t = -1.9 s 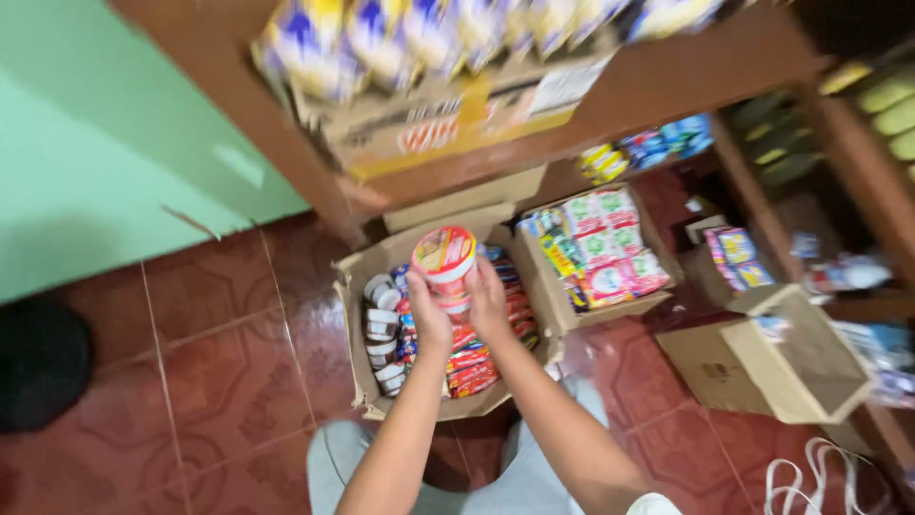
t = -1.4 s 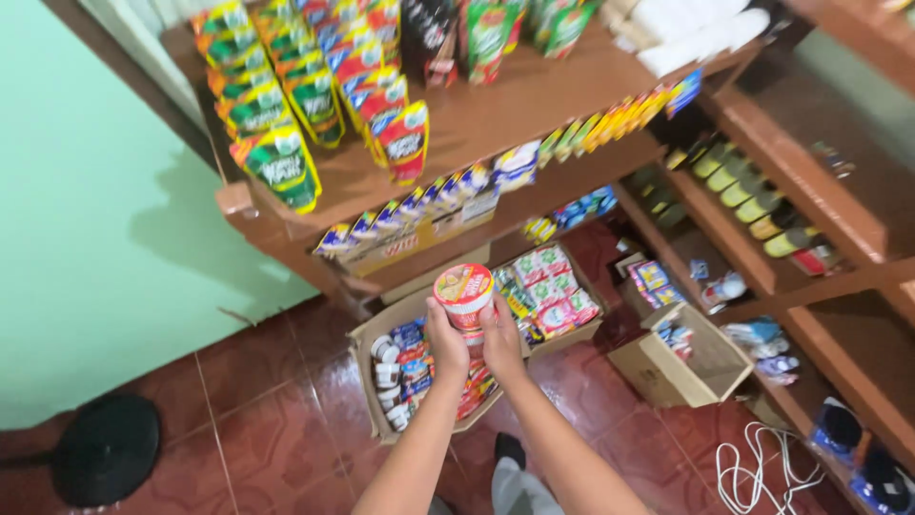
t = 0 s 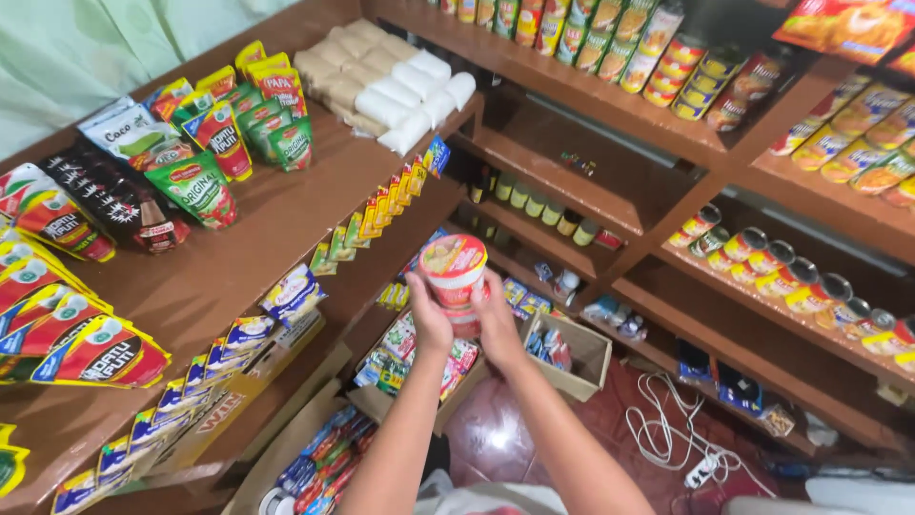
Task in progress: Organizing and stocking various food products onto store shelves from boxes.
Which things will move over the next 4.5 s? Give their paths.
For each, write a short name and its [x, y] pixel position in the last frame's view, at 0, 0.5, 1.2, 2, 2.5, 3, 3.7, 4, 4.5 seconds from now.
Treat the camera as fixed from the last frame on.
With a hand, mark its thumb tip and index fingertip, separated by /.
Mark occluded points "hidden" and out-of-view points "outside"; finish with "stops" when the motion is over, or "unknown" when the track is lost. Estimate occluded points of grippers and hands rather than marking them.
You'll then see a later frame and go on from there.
stack of red instant noodle cups: [456, 280] [499, 232] [644, 207] [646, 198] [644, 182] [641, 187] [642, 185] [643, 188] [654, 172]
left hand: [405, 275]/[439, 251] [491, 234]/[491, 206] [631, 223]/[646, 178] [637, 216]/[646, 194] [638, 195]/[646, 169] [631, 192]/[634, 174] [628, 188]/[633, 168] [627, 193]/[634, 170] [665, 173]/[665, 145]
right hand: [476, 290]/[470, 268] [515, 244]/[516, 230] [636, 232]/[664, 205] [650, 203]/[672, 188] [642, 185]/[660, 177] [637, 195]/[659, 184] [637, 207]/[656, 192] [632, 205]/[654, 190] [632, 201]/[658, 187]

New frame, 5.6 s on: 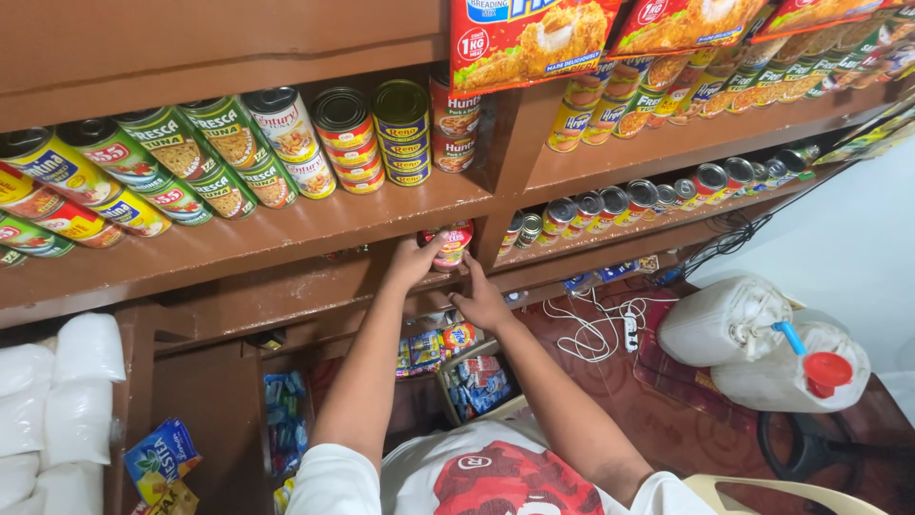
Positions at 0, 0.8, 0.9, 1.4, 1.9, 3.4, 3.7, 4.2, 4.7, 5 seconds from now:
left hand: [444, 233]/[438, 222] [452, 298]/[438, 284] [454, 304]/[442, 293] [420, 229]/[415, 221] [429, 243]/[430, 248] [434, 264]/[434, 243] [431, 269]/[422, 250] [436, 329]/[425, 326] [432, 364]/[428, 343] [450, 438]/[452, 418]
right hand: [451, 297]/[466, 251] [463, 304]/[458, 296] [468, 300]/[456, 297] [469, 291]/[472, 259] [467, 281]/[473, 239] [465, 291]/[472, 253] [467, 291]/[475, 256] [455, 334]/[443, 334] [440, 371]/[409, 365] [439, 395]/[422, 397]

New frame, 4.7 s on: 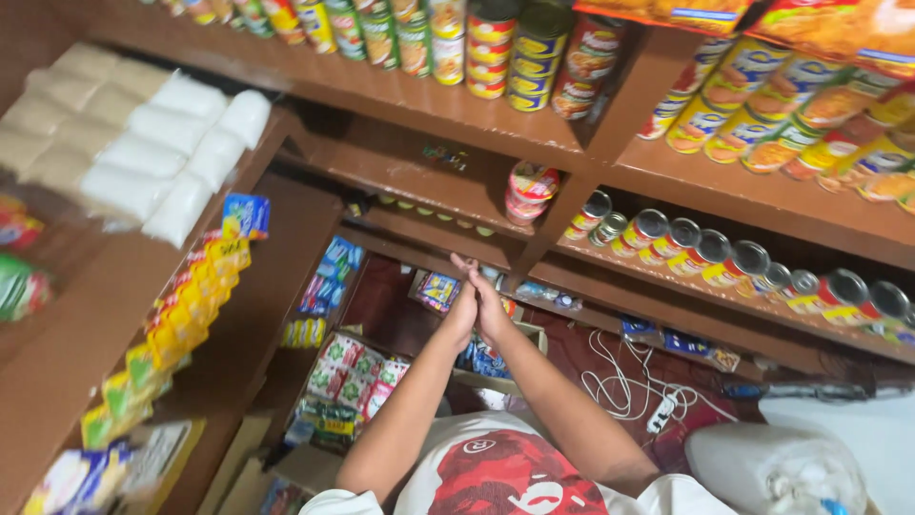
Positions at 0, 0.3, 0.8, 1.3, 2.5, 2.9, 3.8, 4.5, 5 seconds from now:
left hand: [471, 271]/[477, 261] [450, 338]/[460, 331] [369, 452]/[360, 432] outside outside outside outside outside outside
right hand: [475, 271]/[454, 258] [462, 300]/[447, 299] [379, 417]/[367, 391] outside outside outside outside outside outside

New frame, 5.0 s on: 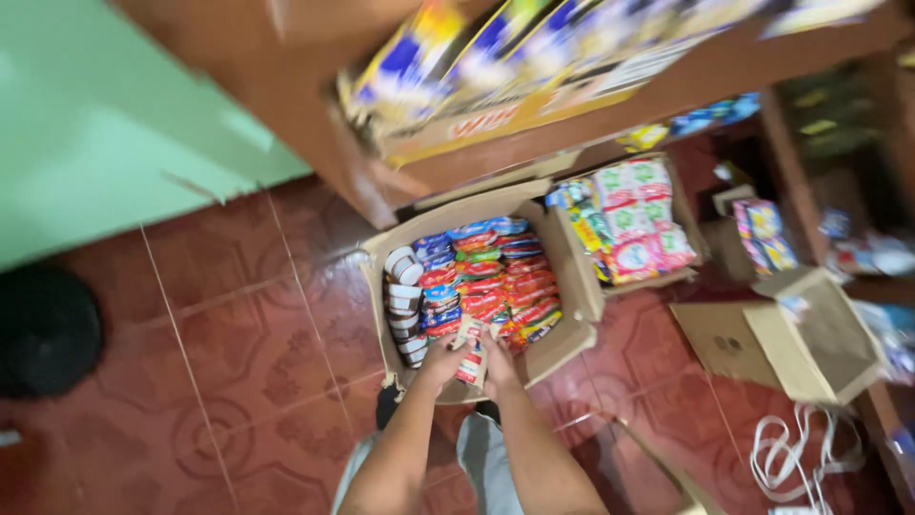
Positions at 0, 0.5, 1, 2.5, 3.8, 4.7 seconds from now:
beige packet with red and blue print: [470, 352] [561, 337] [809, 430] outside outside outside
left hand: [472, 340]/[470, 338] [545, 309]/[552, 305] outside outside outside outside
right hand: [485, 330]/[474, 328] [613, 351]/[601, 327] outside outside outside outside

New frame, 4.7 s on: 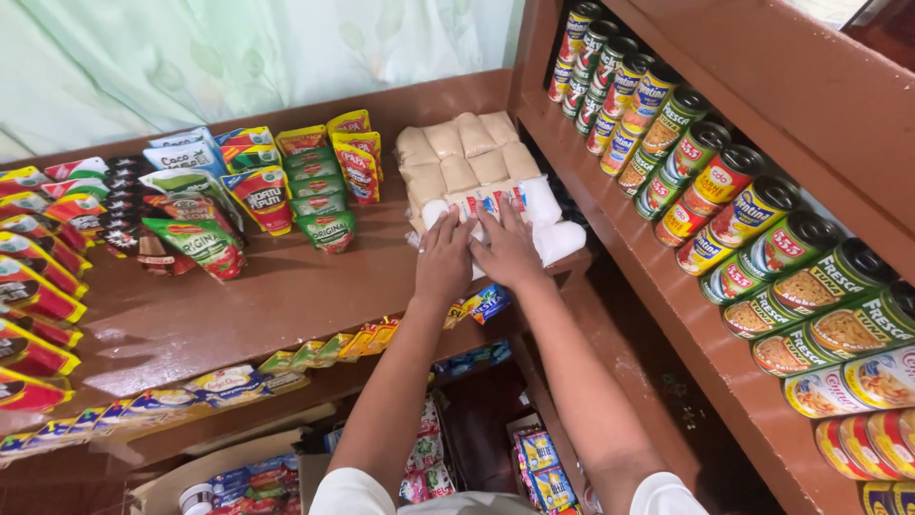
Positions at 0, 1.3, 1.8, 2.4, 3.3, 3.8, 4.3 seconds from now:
beige packet with red and blue print: [489, 207] [497, 215] [495, 218] [475, 174] [402, 149] [406, 163] [406, 163]
left hand: [467, 245]/[471, 219] [397, 212]/[358, 185] [402, 214]/[385, 193] [431, 225]/[416, 214] [433, 221]/[415, 205] [434, 230]/[421, 217] [498, 350]/[480, 314]
right hand: [470, 243]/[478, 202] [371, 165]/[383, 160] [531, 203]/[563, 194] [479, 163]/[499, 161] [403, 142]/[424, 139] [464, 284]/[460, 283] [508, 327]/[469, 307]

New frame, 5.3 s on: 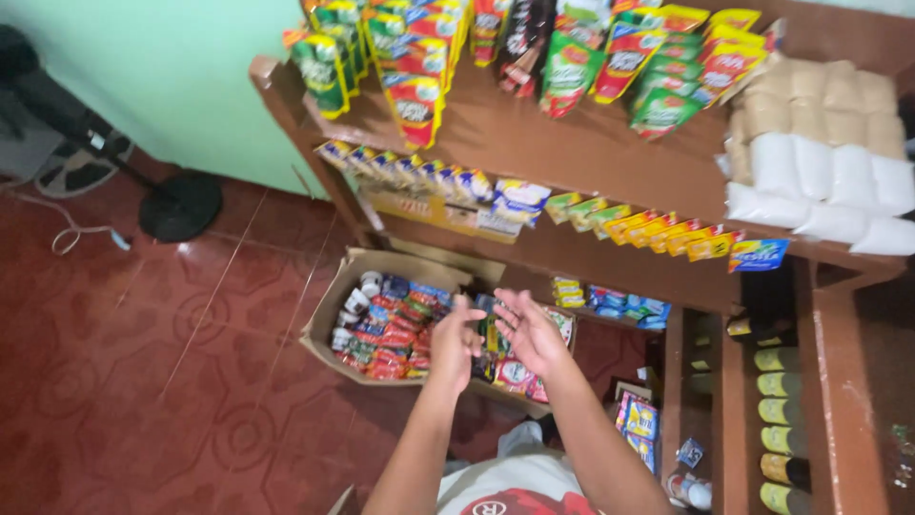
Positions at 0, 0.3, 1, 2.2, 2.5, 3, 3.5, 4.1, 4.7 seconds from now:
white and brown noodle cup: [370, 283] [370, 283] [370, 283] [370, 283] [370, 283] [346, 273] [355, 295] [372, 301] [391, 379]
white and brown noodle cup: [357, 302] [357, 302] [357, 302] [357, 302] [357, 302] [338, 303] [334, 324] [320, 300] [357, 331]
left hand: [477, 317]/[481, 320] [388, 344]/[405, 350] [291, 369]/[323, 371] [290, 274]/[298, 277] [322, 314]/[327, 314] [335, 307]/[333, 289] [316, 320]/[318, 299] [259, 293]/[303, 279] [281, 314]/[339, 312]
right hand: [526, 295]/[505, 294] [478, 318]/[453, 317] [467, 311]/[436, 317] [377, 295]/[367, 296] [354, 319]/[350, 318] [323, 267]/[353, 267] [347, 279]/[356, 272] [353, 296]/[345, 285] [384, 401]/[368, 354]

